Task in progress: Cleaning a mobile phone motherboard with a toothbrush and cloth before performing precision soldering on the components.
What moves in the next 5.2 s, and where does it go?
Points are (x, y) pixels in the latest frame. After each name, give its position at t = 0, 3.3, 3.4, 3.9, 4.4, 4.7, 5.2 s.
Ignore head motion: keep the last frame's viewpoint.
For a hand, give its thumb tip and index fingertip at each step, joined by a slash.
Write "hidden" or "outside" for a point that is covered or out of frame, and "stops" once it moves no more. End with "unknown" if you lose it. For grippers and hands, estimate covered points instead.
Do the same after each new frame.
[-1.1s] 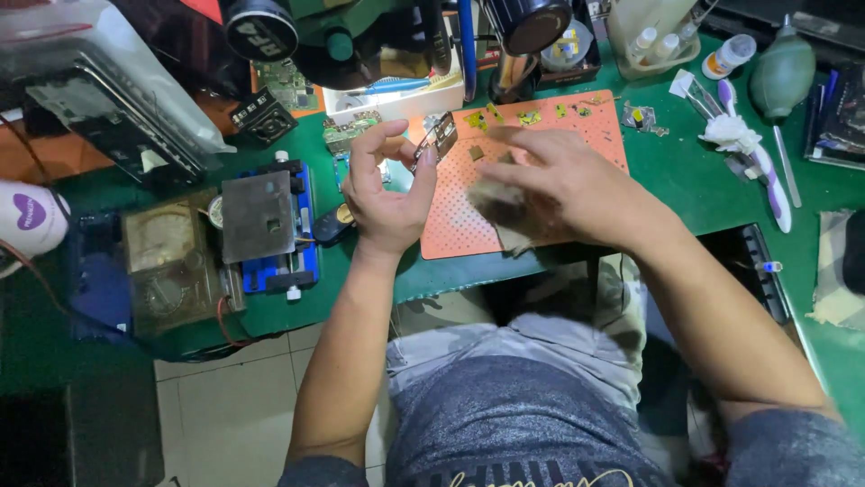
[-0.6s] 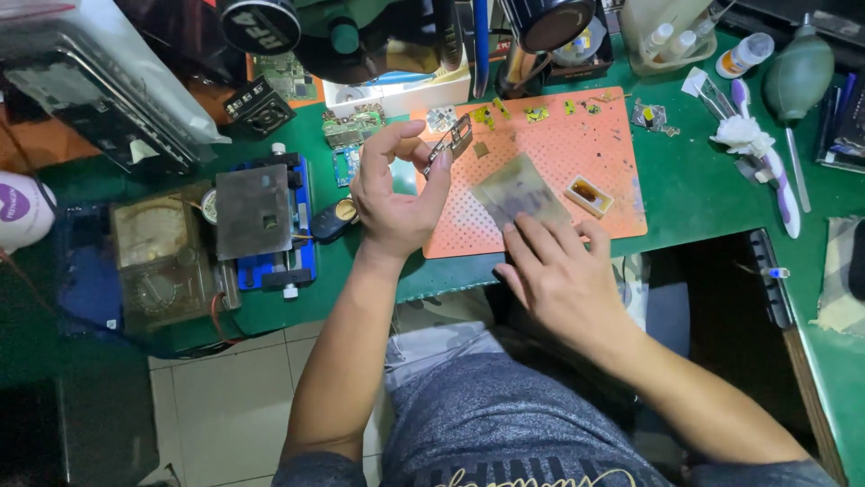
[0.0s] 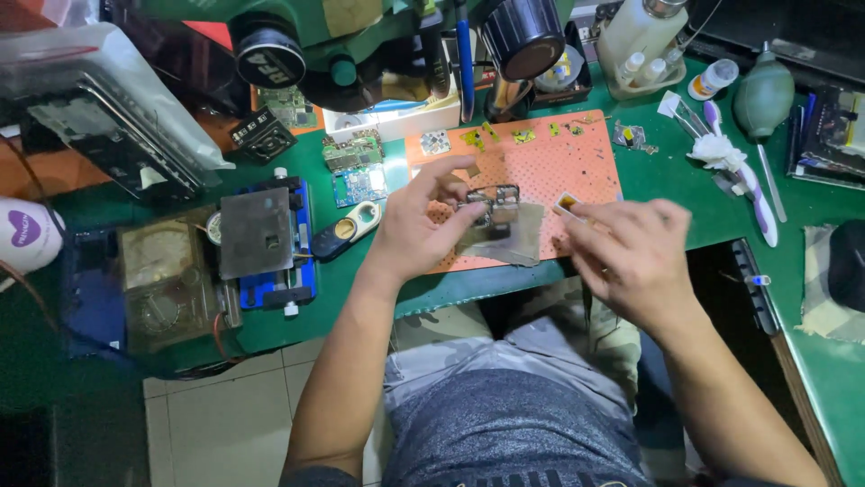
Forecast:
black phone motherboard: (491, 204) (470, 181) (473, 184) (479, 185) (482, 169) (473, 159) (504, 178)
small white box of rosin flux: (569, 207) (533, 207) (533, 207) (533, 207) (533, 207) (533, 207) (548, 210)
green and black soldering iron: hidden hidden hidden hidden outside (585, 201) (606, 214)
left hand: (476, 206)/(466, 163) (453, 191)/(445, 159) (455, 193)/(449, 163) (462, 197)/(457, 165) (460, 172)/(454, 145) (447, 171)/(436, 141) (481, 185)/(480, 166)

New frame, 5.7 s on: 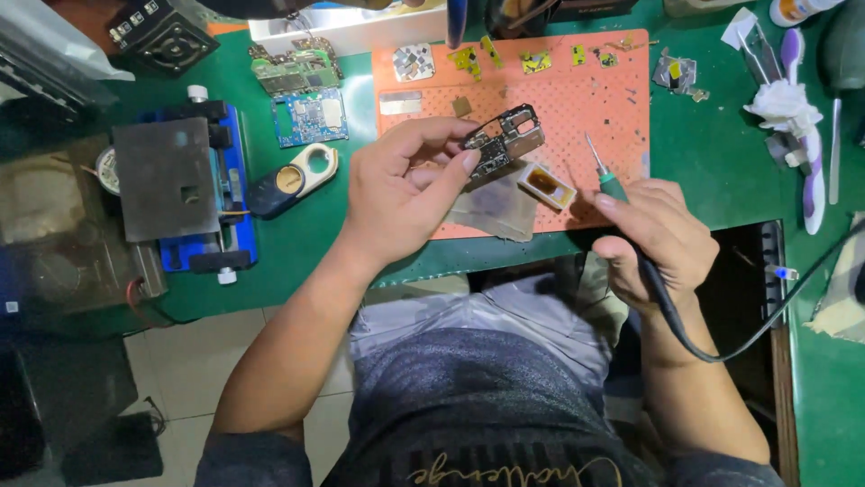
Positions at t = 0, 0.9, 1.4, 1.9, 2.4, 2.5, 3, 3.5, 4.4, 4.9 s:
black phone motherboard: (503, 142) (492, 118) (486, 109) (495, 116) (507, 132) (507, 130) (511, 130) (513, 134) (540, 167) (542, 160)
small white box of rosin flux: (547, 187) (528, 184) (524, 182) (541, 171) (534, 186) stops
green and black soldering iron: (626, 223) (581, 186) (576, 158) (576, 185) (601, 243) (600, 238) (592, 227) (595, 230) (614, 210) (612, 216)
left hand: (469, 157)/(467, 130) (459, 127)/(458, 114) (451, 121)/(451, 96) (462, 127)/(459, 104) (478, 138)/(475, 112) (476, 138)/(476, 110) (480, 136)/(480, 110) (479, 143)/(476, 125) (509, 175)/(519, 157) (508, 166)/(517, 147)
right hand: (601, 247)/(599, 205) (527, 215)/(560, 170) (549, 157)/(554, 133) (534, 194)/(543, 157) (583, 249)/(577, 213) (581, 240)/(580, 215) (566, 226)/(564, 213) (573, 229)/(569, 212) (614, 214)/(608, 191) (608, 224)/(607, 200)

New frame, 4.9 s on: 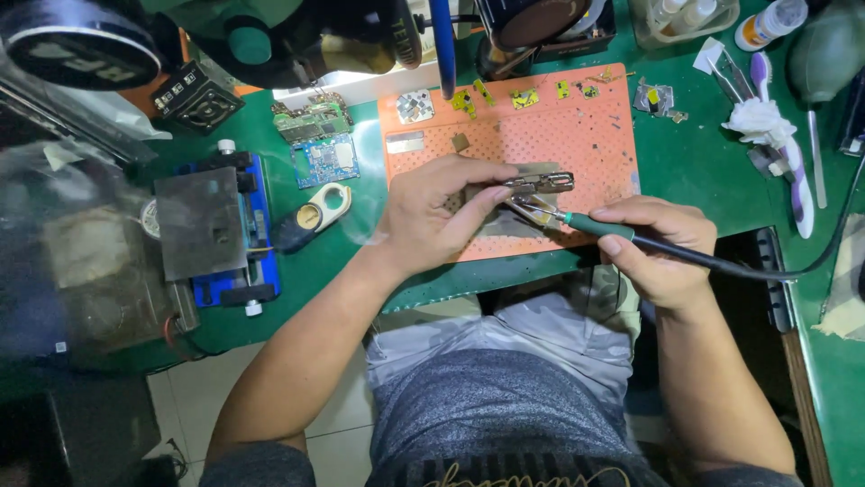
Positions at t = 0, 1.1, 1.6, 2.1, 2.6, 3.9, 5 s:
black phone motherboard: (534, 184) (511, 157) (513, 159) (518, 167) (507, 152) (522, 168) (518, 158)
green and black soldering iron: (605, 230) (587, 231) (603, 238) (592, 235) (594, 235) (589, 237) (586, 238)
left hand: (503, 191)/(510, 174) (484, 165)/(480, 147) (484, 170)/(484, 147) (489, 178)/(491, 152) (477, 166)/(475, 142) (489, 177)/(494, 152) (489, 172)/(488, 153)
right hand: (602, 238)/(600, 216) (566, 232)/(567, 217) (592, 246)/(600, 225) (580, 252)/(590, 224) (588, 239)/(591, 223) (577, 252)/(586, 226) (571, 241)/(573, 224)

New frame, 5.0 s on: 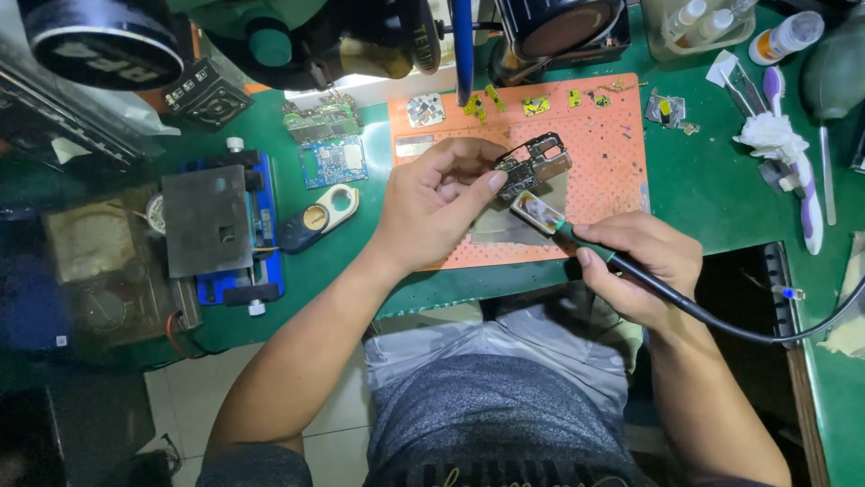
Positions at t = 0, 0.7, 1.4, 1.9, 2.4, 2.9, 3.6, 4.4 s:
black phone motherboard: (530, 165) (539, 177) (528, 163) (537, 173) (542, 177) (539, 173) (532, 164) (537, 171)
green and black soldering iron: (595, 248) (606, 242) (603, 241) (610, 245) (605, 241) (610, 245) (602, 245) (618, 243)
right hand: (580, 250)/(582, 233) (603, 255)/(608, 232) (597, 243)/(596, 227) (607, 250)/(609, 232) (600, 253)/(605, 229) (609, 252)/(610, 231) (598, 248)/(597, 231) (616, 248)/(615, 227)

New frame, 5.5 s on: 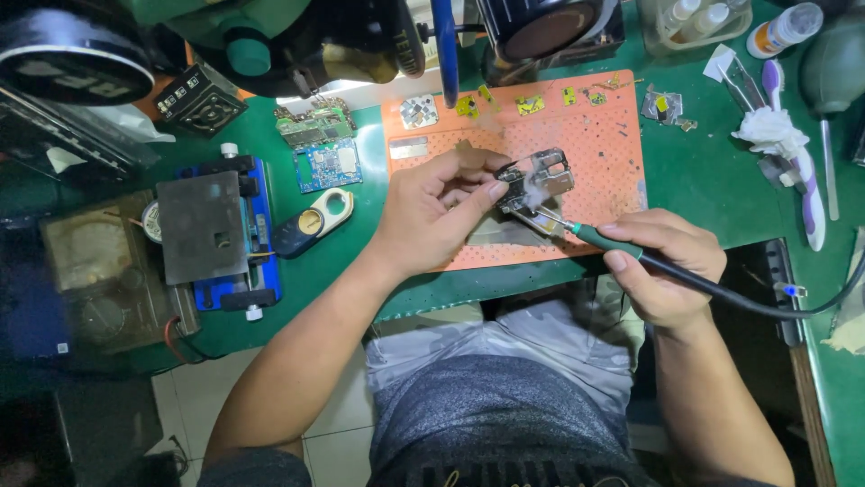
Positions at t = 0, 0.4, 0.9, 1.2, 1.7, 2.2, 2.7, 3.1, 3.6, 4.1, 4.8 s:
green and black soldering iron: (611, 243) (598, 247) (604, 242) (598, 243) (594, 246) (601, 244) (605, 247) (595, 246) (613, 238) (611, 245) (602, 243)
right hand: (608, 250)/(609, 229) (588, 247)/(589, 232) (601, 252)/(602, 229) (592, 254)/(595, 230) (586, 246)/(585, 229) (600, 255)/(604, 230) (603, 257)/(604, 232) (586, 246)/(583, 231) (611, 247)/(612, 222) (612, 248)/(607, 231) (602, 255)/(602, 230)

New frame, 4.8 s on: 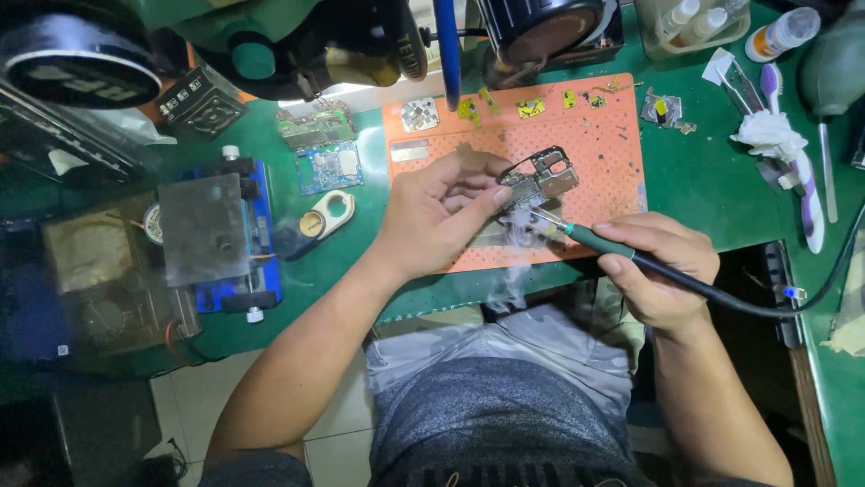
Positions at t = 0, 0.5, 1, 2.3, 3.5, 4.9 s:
green and black soldering iron: (603, 245) (601, 243) (599, 249) (622, 247) (610, 246) (609, 246)
right hand: (604, 257)/(603, 232) (599, 255)/(601, 228) (593, 250)/(591, 237) (622, 248)/(618, 233) (607, 250)/(608, 232) (603, 253)/(608, 235)

